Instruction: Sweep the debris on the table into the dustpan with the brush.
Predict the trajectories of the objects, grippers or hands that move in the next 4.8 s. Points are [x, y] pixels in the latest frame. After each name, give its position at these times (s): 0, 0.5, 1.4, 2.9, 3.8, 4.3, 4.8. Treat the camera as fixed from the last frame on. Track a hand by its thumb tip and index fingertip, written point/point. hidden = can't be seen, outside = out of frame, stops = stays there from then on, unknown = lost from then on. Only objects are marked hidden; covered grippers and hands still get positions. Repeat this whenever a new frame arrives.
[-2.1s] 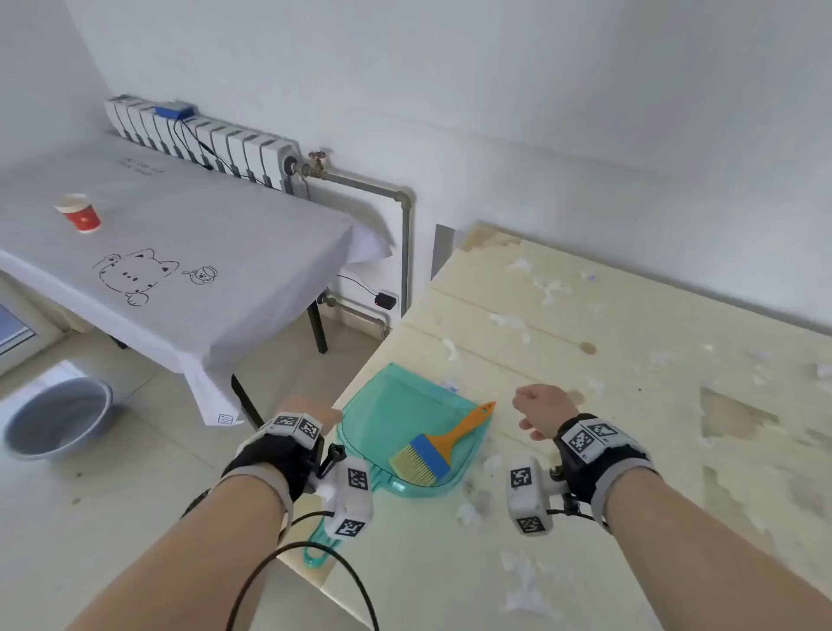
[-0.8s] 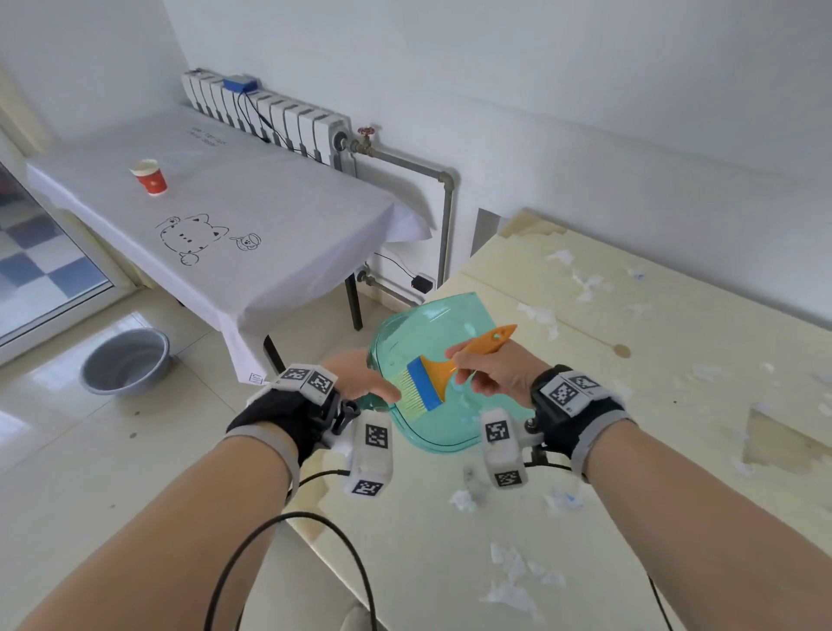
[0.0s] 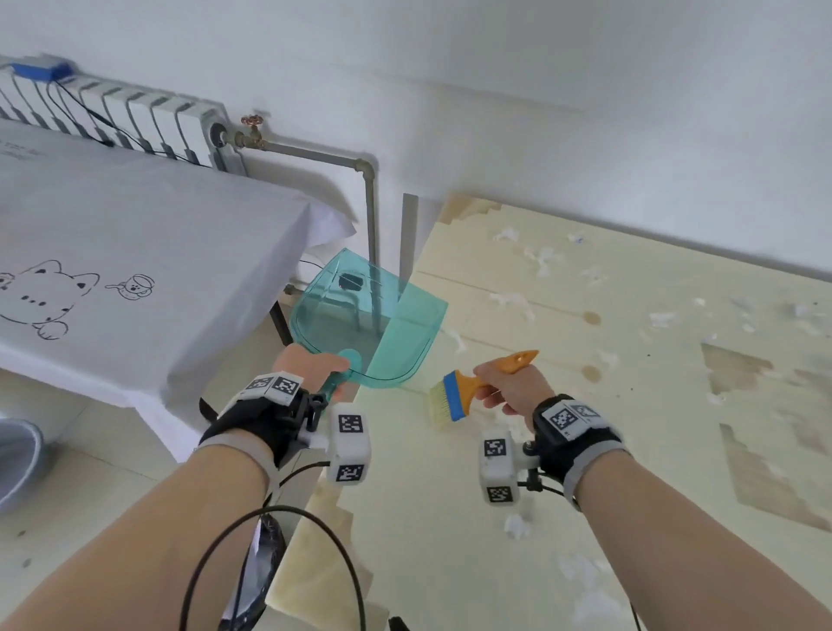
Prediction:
translucent green dustpan: [367, 323] [370, 303] [373, 272] [404, 266] [418, 297] [422, 310] [409, 313]
orange-handled brush with blue band: [476, 386] [474, 350] [492, 297] [529, 281] [535, 324] [509, 357] [500, 383]
left hand: [345, 370]/[338, 377] [354, 352]/[348, 359] [361, 311]/[357, 321] [392, 303]/[386, 313] [403, 333]/[395, 346] [400, 352]/[392, 362] [384, 357]/[379, 366]
right hand: [480, 368]/[477, 377] [481, 336]/[479, 346] [498, 289]/[492, 300] [537, 272]/[531, 286] [540, 313]/[536, 325] [513, 349]/[512, 357] [504, 370]/[504, 383]

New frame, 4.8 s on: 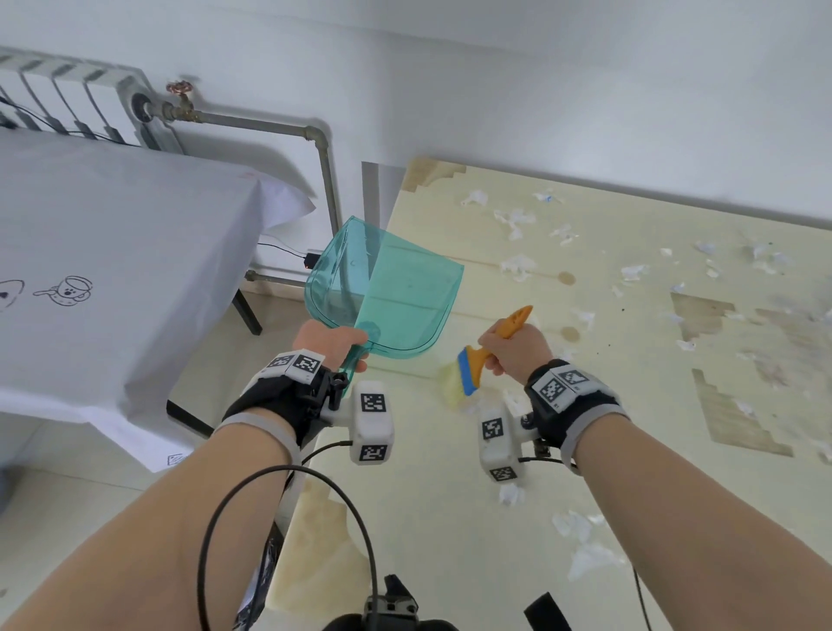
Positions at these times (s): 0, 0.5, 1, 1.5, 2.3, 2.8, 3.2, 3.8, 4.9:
translucent green dustpan: [382, 291] [392, 301] [405, 315] [396, 352] [383, 420] [421, 444] [434, 445] [434, 423] [463, 405]
orange-handled brush with blue band: [484, 355] [503, 376] [537, 385] [564, 401] [524, 495] [584, 499] [635, 457] [605, 449] [567, 375]
left hand: [361, 341]/[357, 351] [371, 349]/[364, 359] [381, 364]/[374, 375] [378, 409]/[370, 415] [357, 471]/[356, 483] [405, 491]/[380, 474] [417, 487]/[392, 475] [416, 463]/[403, 469] [400, 414]/[362, 409]
right hand: [487, 341]/[488, 354] [508, 358]/[507, 371] [539, 368]/[543, 383] [561, 382]/[567, 400] [521, 472]/[530, 483] [582, 476]/[587, 490] [630, 439]/[630, 449] [608, 436]/[603, 439] [566, 360]/[572, 378]

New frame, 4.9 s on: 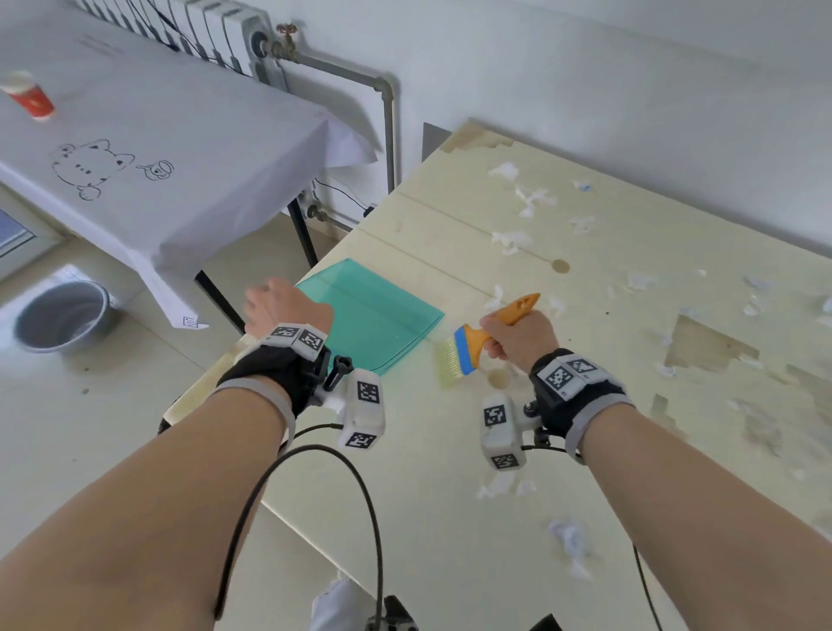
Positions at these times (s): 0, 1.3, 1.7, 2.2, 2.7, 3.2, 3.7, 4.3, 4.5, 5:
orange-handled brush with blue band: [482, 337] [503, 305] [505, 268] [498, 239] [541, 217] [540, 198] [505, 135] [521, 132] [507, 124] [533, 139]
left hand: [309, 311]/[280, 296] [406, 265]/[408, 273] [423, 263]/[423, 274] [397, 243]/[403, 249] [417, 218]/[425, 218] [417, 196]/[419, 212] [429, 183]/[431, 191] [449, 177]/[451, 185] [443, 171]/[447, 178] [453, 169]/[457, 175]
right hand: [487, 322]/[485, 340] [513, 294]/[510, 303] [510, 260]/[507, 266] [505, 227]/[498, 243] [548, 201]/[541, 220] [547, 183]/[541, 199] [506, 142]/[502, 141] [525, 131]/[523, 126] [510, 129]/[509, 123] [536, 130]/[537, 134]

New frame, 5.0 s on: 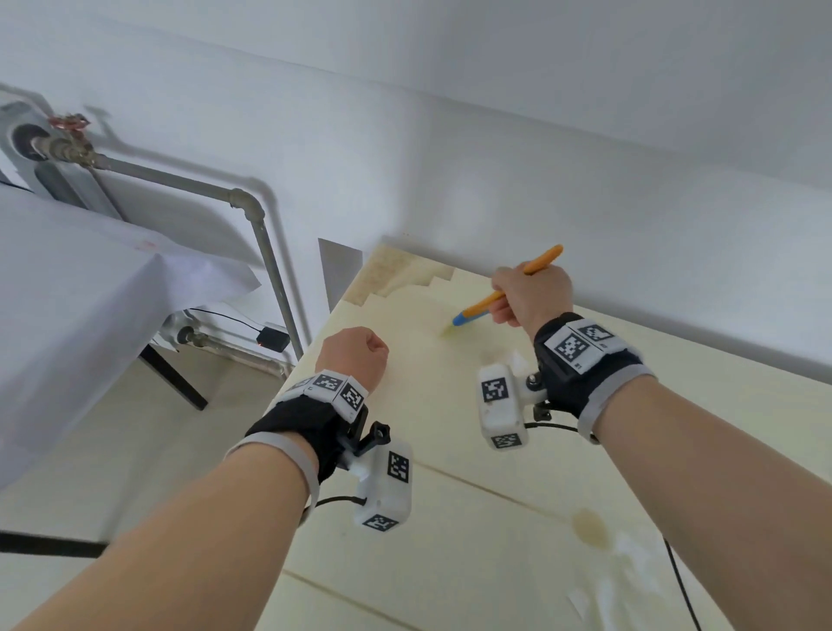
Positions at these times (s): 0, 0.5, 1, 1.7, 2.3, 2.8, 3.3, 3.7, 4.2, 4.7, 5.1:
orange-handled brush with blue band: [497, 298] [558, 322] [586, 321] [659, 331] [644, 393] [588, 408] [571, 469] [514, 519] outside outside outside
left hand: [372, 342]/[379, 346] [402, 344]/[407, 350] [418, 350]/[423, 357] [435, 360]/[440, 368] [440, 378]/[444, 385] [379, 420]/[380, 420] [351, 475]/[359, 477] [355, 528]/[364, 529] [399, 550]/[408, 546] [427, 601]/[430, 600] outside
right hand: [498, 284]/[502, 291] [561, 302]/[566, 319] [603, 330]/[596, 325] [670, 327]/[668, 317] [654, 363]/[646, 379] [594, 390]/[584, 399] [572, 450]/[572, 463] [520, 508]/[508, 512] [560, 617]/[557, 616] outside outside

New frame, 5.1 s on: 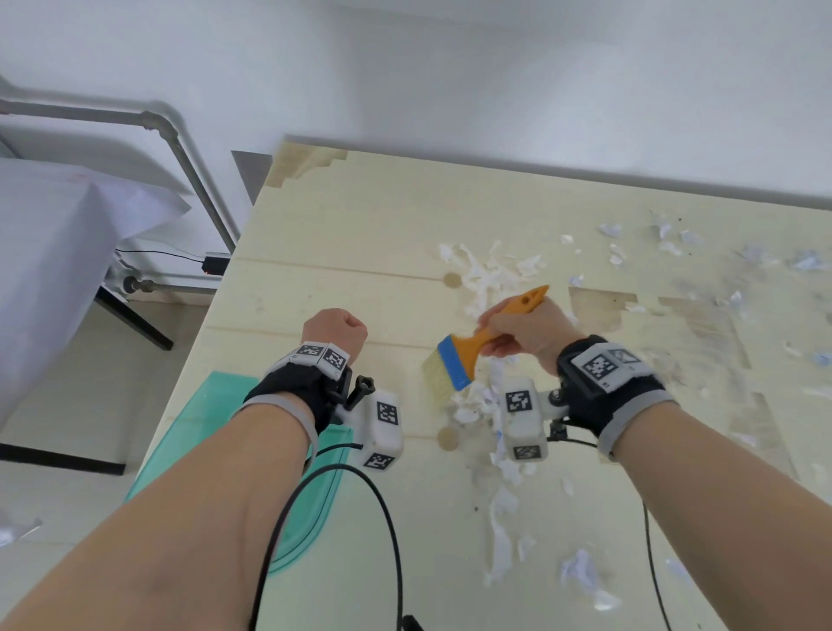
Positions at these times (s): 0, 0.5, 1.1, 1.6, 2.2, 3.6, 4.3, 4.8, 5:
orange-handled brush with blue band: [476, 343] [486, 371] [500, 422] [521, 447] [564, 418] [597, 495] [626, 508] [643, 489] [607, 544]
left hand: [357, 324]/[360, 331] [368, 356]/[372, 360] [393, 412]/[398, 414] [404, 431]/[405, 433] [399, 473]/[402, 468] [424, 511]/[427, 506] [444, 503]/[452, 505] [452, 493]/[468, 511] [451, 484]/[465, 501]
right hand: [485, 328]/[482, 327] [497, 352]/[494, 353] [512, 405]/[505, 406] [527, 424]/[524, 428] [570, 399]/[566, 400] [606, 479]/[601, 484] [635, 493]/[629, 493] [655, 475]/[645, 478] [619, 520]/[608, 523]

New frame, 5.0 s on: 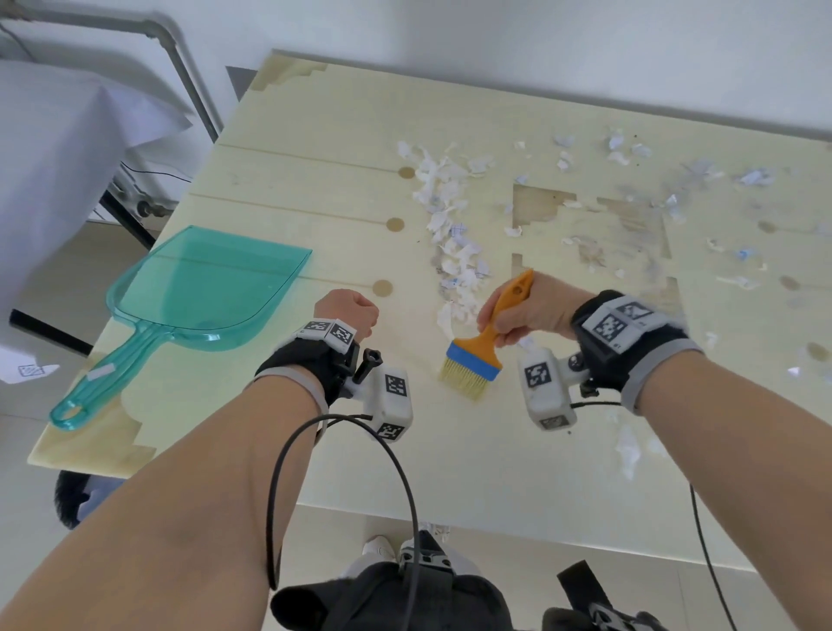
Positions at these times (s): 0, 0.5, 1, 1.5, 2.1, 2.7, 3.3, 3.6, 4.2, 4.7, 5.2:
translucent green dustpan: [205, 289] [205, 289] [205, 289] [205, 289] [205, 289] [205, 289] [205, 289] [226, 249] [268, 172] [309, 144] [293, 141]
orange-handled brush with blue band: [484, 343] [460, 290] [437, 280] [451, 248] [450, 230] [477, 207] [392, 214] [359, 218] [443, 187] [459, 141] [411, 128]
left hand: [370, 306]/[376, 312] [363, 279]/[369, 286] [356, 273]/[360, 276] [355, 269]/[359, 272] [364, 258]/[370, 263] [350, 251]/[354, 254] [194, 279]/[182, 272] unknown
right hand: [496, 326]/[485, 326] [473, 273]/[465, 272] [445, 265]/[439, 262] [460, 233]/[455, 231] [462, 221]/[451, 221] [489, 194]/[480, 193] [402, 204]/[394, 199] [365, 207]/[356, 202] [450, 175]/[443, 185] [467, 129]/[465, 133] [417, 133]/[405, 126]

